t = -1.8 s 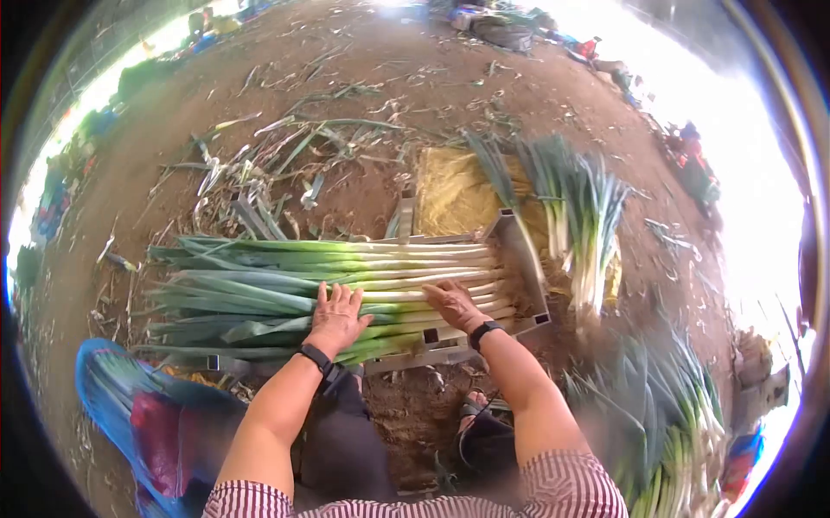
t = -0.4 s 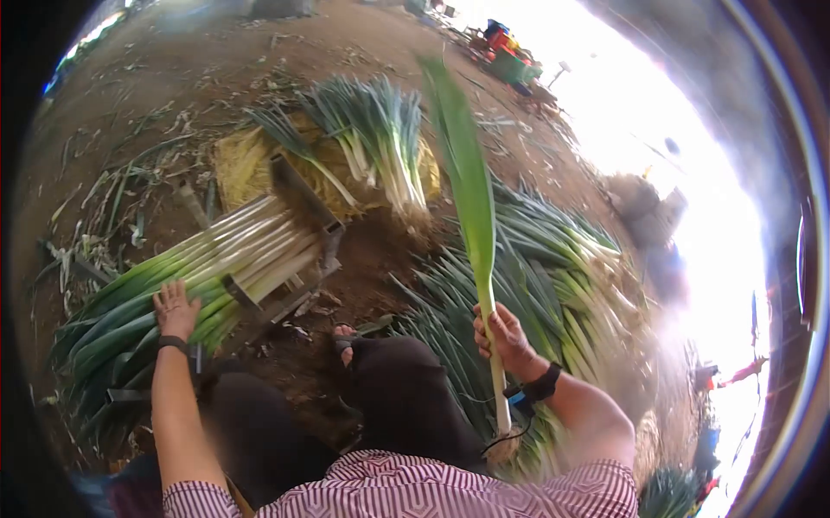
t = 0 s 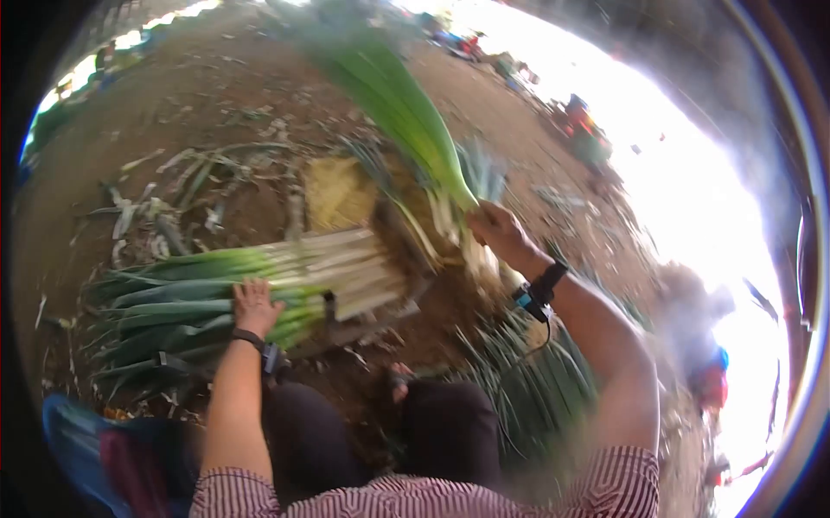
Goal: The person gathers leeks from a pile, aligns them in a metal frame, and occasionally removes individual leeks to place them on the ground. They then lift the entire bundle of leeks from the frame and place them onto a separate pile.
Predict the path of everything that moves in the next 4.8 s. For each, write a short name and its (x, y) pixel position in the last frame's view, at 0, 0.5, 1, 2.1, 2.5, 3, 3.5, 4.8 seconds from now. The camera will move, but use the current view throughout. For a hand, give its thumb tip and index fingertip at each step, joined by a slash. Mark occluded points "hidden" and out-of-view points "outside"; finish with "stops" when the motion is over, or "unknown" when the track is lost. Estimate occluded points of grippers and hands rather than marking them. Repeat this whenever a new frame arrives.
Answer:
leek with green leaves and white stalk: (444, 171) (243, 187) (243, 235) (257, 250) (259, 239) (266, 243) (266, 244) hidden
left hand: (281, 304)/(264, 279) (281, 303)/(262, 278) (281, 302)/(263, 278) (282, 303)/(265, 275) (284, 255)/(275, 238) (285, 251)/(282, 241) (286, 250)/(283, 241) (297, 344)/(298, 324)
right hand: (467, 219)/(463, 217) (285, 211)/(286, 203) (287, 240)/(279, 225) (360, 228)/(358, 227) (361, 228)/(359, 225) (386, 215)/(386, 215) (471, 215)/(475, 195) (531, 437)/(530, 435)

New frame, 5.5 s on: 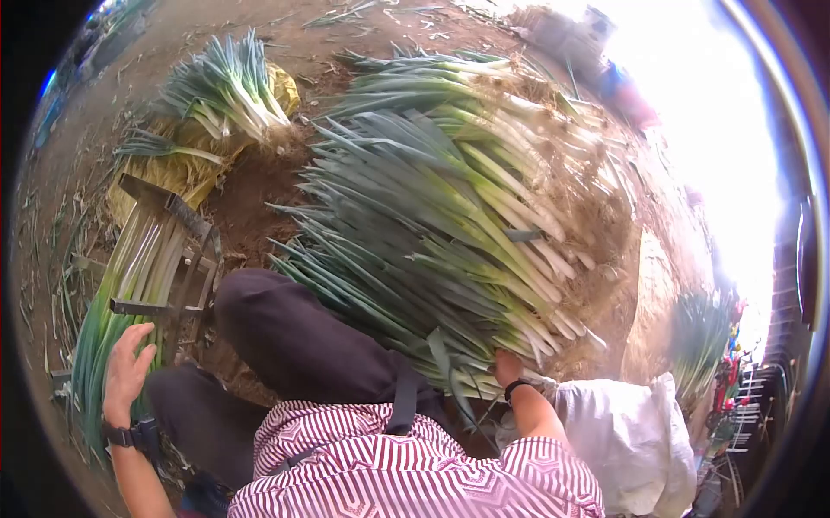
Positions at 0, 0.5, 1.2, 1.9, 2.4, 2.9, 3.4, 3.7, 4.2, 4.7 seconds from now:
leek with green leaves and white stalk: (486, 369) (414, 246) hidden (92, 307) (92, 314) (97, 314) hidden hidden hidden hidden
leek with green leaves and white stalk: hidden hidden hidden hidden hidden hidden hidden hidden (461, 363) (477, 242)
left hand: (149, 353)/(147, 330) (264, 355)/(276, 326) unknown
right hand: (492, 369)/(498, 354) (410, 285)/(425, 263) (61, 208)/(51, 202) (143, 226)/(135, 220) (140, 226)/(138, 225) (146, 225)/(143, 221) (324, 178)/(330, 172) (458, 346)/(464, 337) (467, 366)/(472, 346) (464, 280)/(470, 256)

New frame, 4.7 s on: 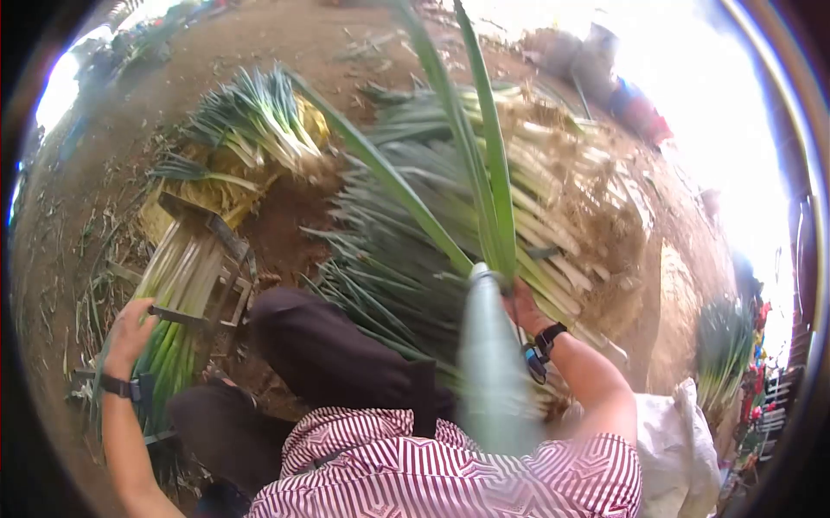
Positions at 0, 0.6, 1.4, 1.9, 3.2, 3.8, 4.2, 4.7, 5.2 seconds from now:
leek with green leaves and white stalk: (499, 259) (88, 128) (110, 144) (127, 336) (169, 360) (174, 364) (174, 361) (178, 335) hidden
left hand: (150, 322)/(149, 302) (150, 252)/(140, 217) (123, 418)/(118, 385) (116, 337)/(106, 314) (151, 368)/(145, 356) (158, 375)/(146, 353) (160, 377)/(146, 351) (164, 384)/(148, 354) (155, 392)/(144, 364)
right hand: (488, 295)/(493, 273) (106, 170)/(96, 147) (141, 126)/(138, 113) (159, 342)/(151, 328) (213, 241)/(216, 238) (207, 242)/(210, 243) (213, 246)/(215, 244) (401, 233)/(398, 226) (499, 400)/(501, 381)

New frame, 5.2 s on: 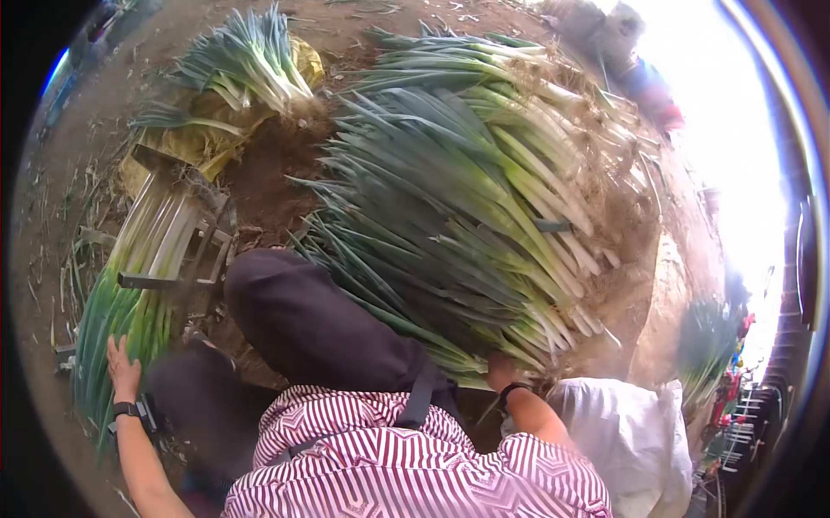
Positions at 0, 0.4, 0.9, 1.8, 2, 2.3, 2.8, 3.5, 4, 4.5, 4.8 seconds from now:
leek with green leaves and white stalk: (477, 365) (470, 286) (25, 246) (106, 319) (116, 316) (111, 327) (120, 328) (123, 321) hidden hidden hidden
left hand: (132, 366)/(120, 337) (119, 340)/(111, 317) (90, 167)/(65, 120) (100, 346)/(95, 331) (109, 342)/(106, 326) (106, 343)/(106, 329) (120, 346)/(118, 343) (140, 343)/(120, 327) (139, 341)/(118, 325) (127, 344)/(107, 318) (126, 348)/(113, 326)
right hand: (486, 374)/(490, 354) (487, 324)/(489, 307) (184, 253)/(165, 185) (148, 247)/(142, 246) (160, 249)/(153, 246) (162, 236)/(156, 231) (165, 229)/(167, 226) (170, 229)/(166, 226) (313, 239)/(316, 235) (477, 368)/(488, 350) (471, 362)/(475, 351)

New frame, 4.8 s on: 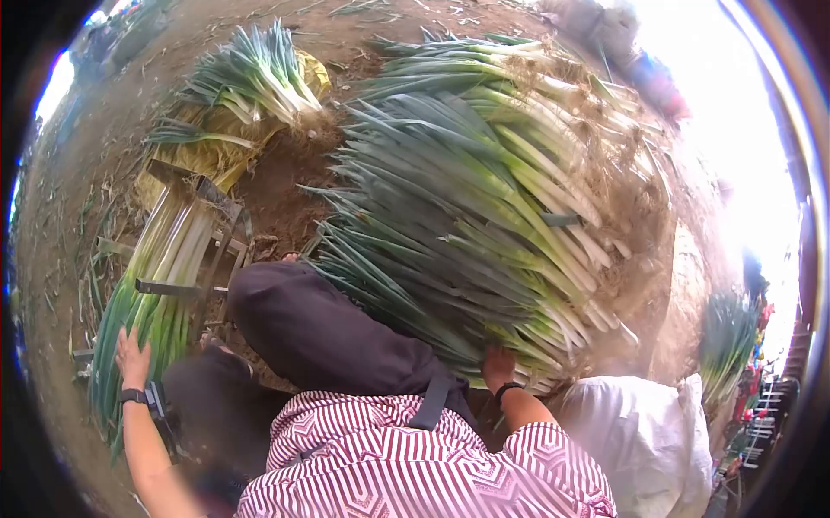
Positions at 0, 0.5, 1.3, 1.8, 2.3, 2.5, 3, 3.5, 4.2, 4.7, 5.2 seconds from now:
leek with green leaves and white stalk: (480, 356) (488, 311) (45, 285) (114, 319) (128, 313) (131, 318) (137, 314) (138, 317) (138, 317) hidden hidden
left hand: (143, 351)/(131, 330) (145, 323)/(141, 305) (41, 283)/(52, 265) (104, 319)/(111, 315) (128, 299)/(130, 304) (151, 312)/(135, 302) (152, 308)/(144, 291) (161, 302)/(144, 289) (172, 304)/(142, 287) (173, 307)/(143, 284) (171, 311)/(148, 287)
right hand: (486, 363)/(490, 352) (501, 309)/(502, 299) (171, 227)/(153, 211) (152, 228)/(145, 230) (180, 222)/(179, 222) (179, 223)/(182, 221) (186, 220)/(182, 223) (186, 230)/(184, 212) (186, 238)/(184, 210) (227, 212)/(228, 204) (490, 354)/(496, 345)

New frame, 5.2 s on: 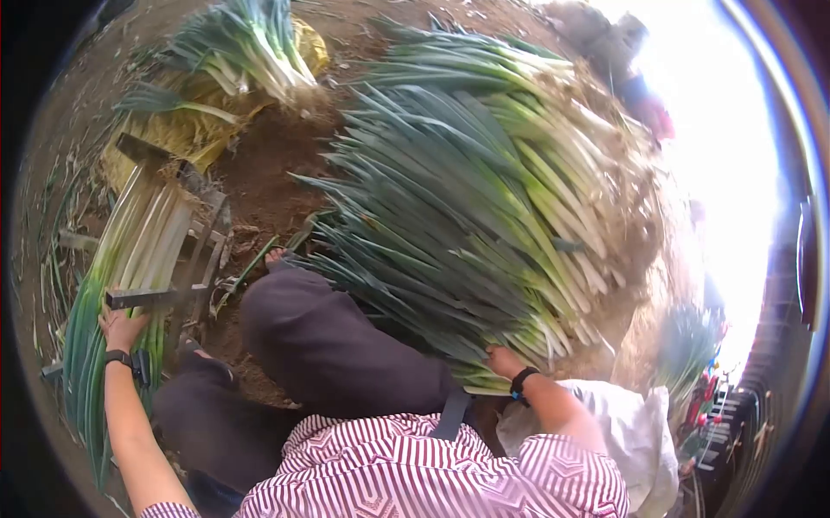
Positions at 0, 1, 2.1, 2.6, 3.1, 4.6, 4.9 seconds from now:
leek with green leaves and white stalk: (477, 356) (491, 316) hidden (98, 331) (106, 329) (107, 340) (107, 340)
left hand: (144, 318)/(117, 290) (134, 382)/(124, 357) unknown
right hand: (482, 362)/(487, 353) (494, 344)/(488, 326) (103, 187)/(94, 176) (167, 187)/(171, 187) (162, 194)/(165, 190) (167, 257)/(143, 227) (113, 257)/(102, 249)

